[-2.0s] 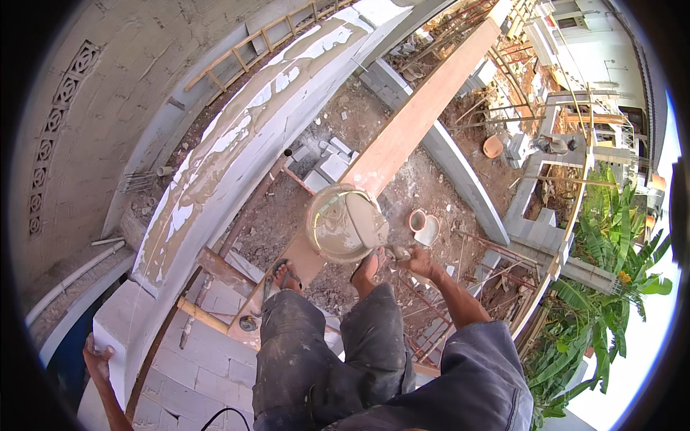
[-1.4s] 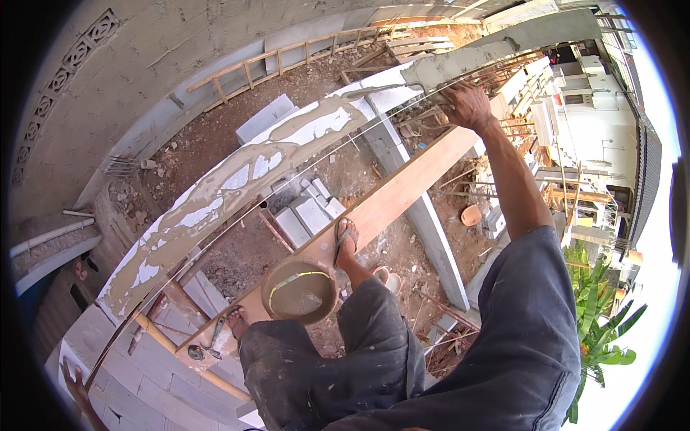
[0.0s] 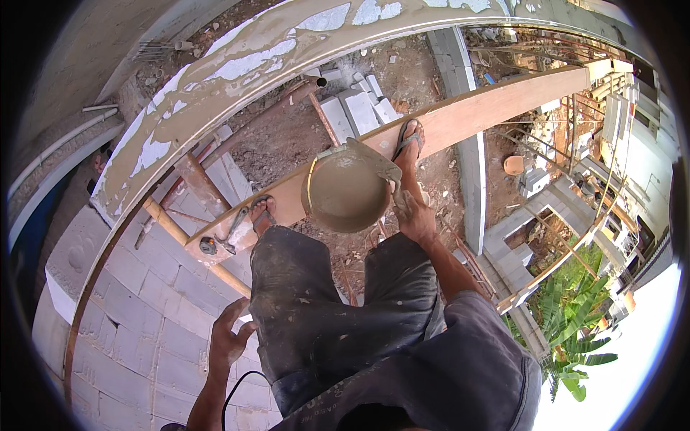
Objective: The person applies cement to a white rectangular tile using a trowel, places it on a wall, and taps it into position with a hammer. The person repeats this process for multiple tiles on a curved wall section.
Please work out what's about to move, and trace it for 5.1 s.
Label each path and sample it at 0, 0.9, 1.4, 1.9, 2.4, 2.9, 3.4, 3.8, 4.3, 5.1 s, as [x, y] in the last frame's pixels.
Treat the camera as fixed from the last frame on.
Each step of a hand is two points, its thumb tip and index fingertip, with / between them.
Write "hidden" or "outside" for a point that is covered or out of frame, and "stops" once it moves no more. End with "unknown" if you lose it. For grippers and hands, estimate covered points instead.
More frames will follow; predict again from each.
mortar trowel with wooden handle: [383, 169] [435, 165] [594, 21] [564, 20] [469, 117] [361, 201] [531, 109] [582, 17] [543, 99] [348, 212]
left hand: [257, 325]/[245, 302] [300, 334]/[293, 312] [344, 327]/[333, 315] [349, 325]/[340, 316] [289, 330]/[277, 321] [273, 329]/[266, 322] [304, 325]/[298, 320] [350, 321]/[344, 318] [350, 317]/[341, 314] [322, 324]/[321, 319]
right hand: [394, 215]/[399, 196] [472, 188]/[469, 172] [584, 38]/[580, 23] [542, 53]/[555, 44] [453, 151]/[465, 135] [375, 218]/[376, 213] [544, 145]/[538, 126] [574, 38]/[572, 24] [550, 122]/[548, 104] [406, 168]/[411, 156]

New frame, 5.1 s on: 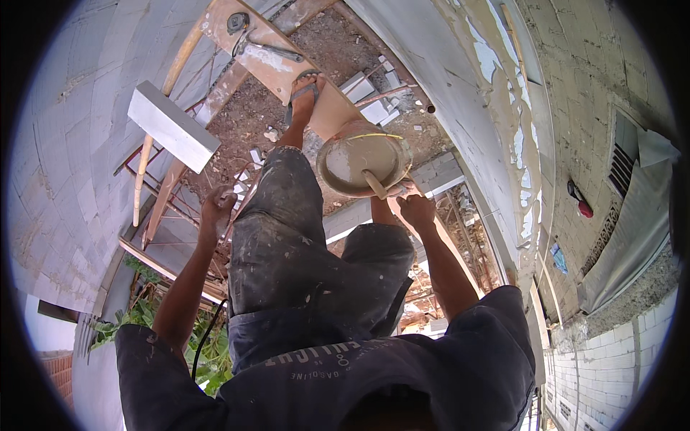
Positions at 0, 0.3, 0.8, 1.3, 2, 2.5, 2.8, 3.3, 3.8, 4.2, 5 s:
mortar trowel with wooden handle: [371, 180] [371, 180] [371, 180] [371, 180] [371, 180] [371, 180] [371, 180] [371, 180] [328, 131] [260, 85] [233, 90]
mortar bucket with yellow handle: [363, 162] [363, 162] [363, 162] [363, 162] [363, 162] [363, 162] [363, 162] [363, 162] [339, 85] [269, 55] [242, 54]
claw hammer: [267, 48] [267, 48] [267, 48] [267, 48] [267, 48] [267, 48] [278, 49] [253, 72] [222, 129] [207, 139] [267, 145]
left hand: [234, 194]/[231, 188] [243, 193]/[244, 188] [248, 189]/[248, 185] [339, 111]/[339, 102] [395, 162]/[402, 154] [296, 63]/[292, 62] [281, 45]/[274, 52] [259, 71]/[254, 76] [229, 136]/[227, 134] [216, 149]/[217, 150] [276, 166]/[272, 163]
right hand: [401, 204]/[409, 203] [373, 194]/[377, 184] [364, 201]/[372, 194] [358, 203]/[367, 193] [369, 208]/[397, 195] [373, 193]/[383, 195] [359, 207]/[372, 216] [356, 196]/[370, 210] [280, 158]/[311, 164] [221, 75]/[244, 76] [266, 16]/[271, 23]

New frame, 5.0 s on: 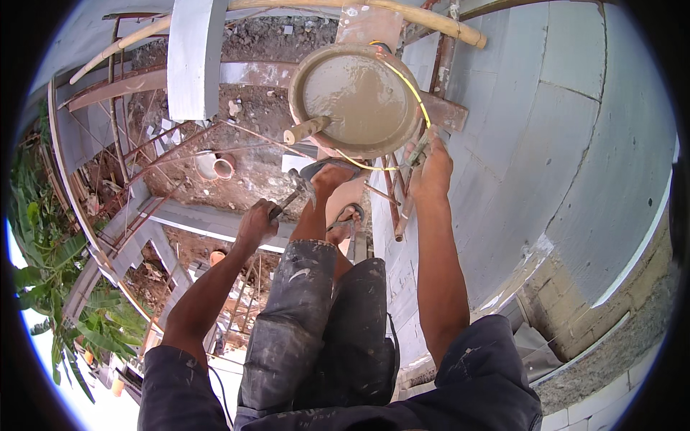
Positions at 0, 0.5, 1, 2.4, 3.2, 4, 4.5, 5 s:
claw hammer: [286, 201] [335, 202] [363, 156] hidden [360, 156] stops
white rectangular block: [196, 54] [196, 54] [196, 54] [209, 57] [230, 84] [244, 127] [240, 240] [282, 343]
left hand: [273, 222]/[270, 214] [341, 201]/[326, 185] [276, 152]/[277, 164] [232, 98]/[234, 94] [241, 147]/[240, 150] [212, 139]/[224, 135] [194, 227]/[212, 215] [246, 288]/[269, 279]
right hand: [430, 131]/[420, 133] [348, 207]/[340, 217] [378, 180]/[387, 170] [254, 114]/[269, 103] [262, 118]/[264, 110] [266, 161]/[283, 141] [267, 256]/[270, 239] [325, 339]/[317, 320]

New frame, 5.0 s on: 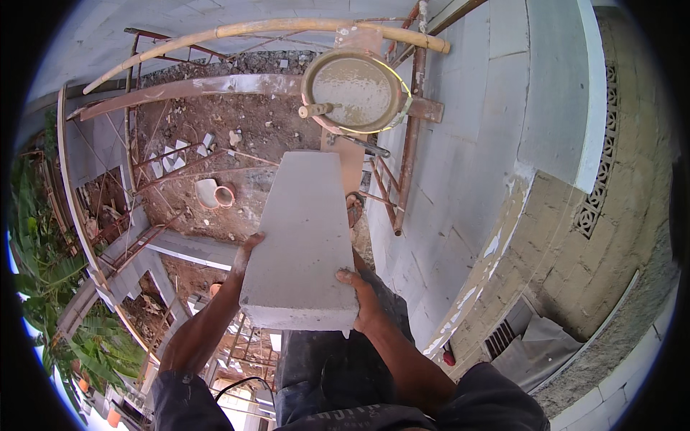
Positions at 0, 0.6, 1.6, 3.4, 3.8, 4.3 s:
mortar trowel with wooden handle: [320, 109] [320, 109] [378, 107] [382, 261] [361, 245] [335, 307]
white rectangular block: [302, 242] [339, 226] [324, 224] [351, 240] [344, 233] [342, 225]
left hand: [262, 234]/[283, 234] [315, 258]/[296, 216] [311, 292]/[314, 249] [300, 241]/[293, 200] [295, 232]/[293, 192] [289, 230]/[284, 185]
right hand: [339, 276]/[330, 267] [383, 231]/[376, 246] [400, 113]/[403, 105] [422, 315]/[424, 302] [340, 290]/[355, 285] [334, 349]/[343, 333]

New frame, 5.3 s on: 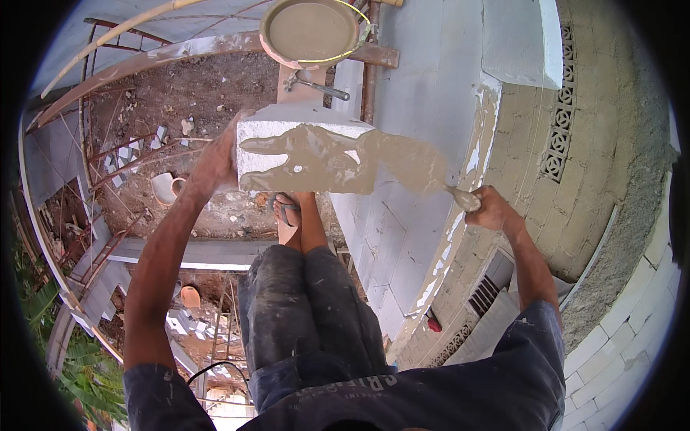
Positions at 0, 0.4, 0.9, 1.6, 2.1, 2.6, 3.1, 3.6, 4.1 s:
mortar trowel with wooden handle: [426, 172] [410, 89] [330, 37] [325, 52] stops
white rectangular block: [306, 151] [311, 150] [305, 149] [293, 152] [274, 164] [234, 119] [289, 174] [460, 204] [557, 271]
left hand: [257, 172]/[248, 109] [265, 177]/[252, 113] [267, 184]/[259, 124] [253, 185]/[239, 135] unknown
right hand: [466, 220]/[467, 212] [425, 156]/[431, 135] [352, 55]/[353, 47] [332, 163]/[334, 121] [314, 160]/[324, 117] [300, 156]/[327, 110] [329, 247]/[391, 183] [444, 345]/[511, 287] [539, 319]/[579, 294]

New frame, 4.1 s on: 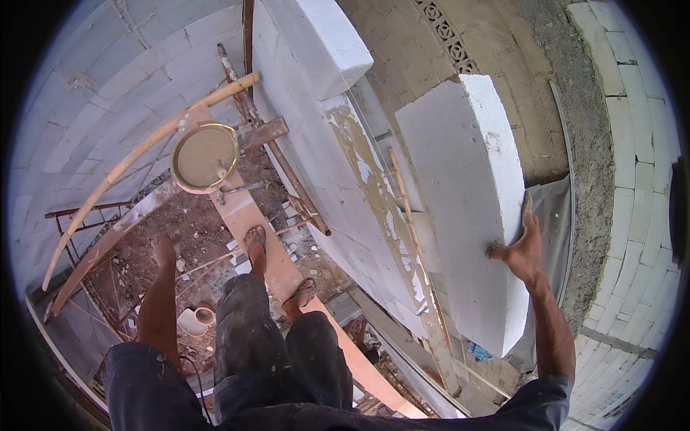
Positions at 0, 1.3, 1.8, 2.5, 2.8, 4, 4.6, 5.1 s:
claw hammer: [240, 189] [240, 189] [240, 189] [240, 189] [240, 189] [388, 321] [411, 306] [406, 300]
white rectangular block: [469, 210] [385, 172] [403, 184] [382, 163] [382, 163] [394, 191] stops
left hand: [184, 232]/[175, 235] [153, 320]/[147, 314] [163, 318]/[159, 313] [227, 290]/[225, 287] [275, 305]/[267, 290] [412, 202]/[425, 172] [400, 197]/[413, 166] [402, 206]/[412, 171]
right hand: [494, 258]/[532, 202] [400, 195]/[430, 152] [398, 189]/[429, 149] [372, 178]/[384, 171] [268, 209]/[266, 197] [382, 325]/[370, 330] [414, 300]/[405, 299] [408, 290]/[397, 294]

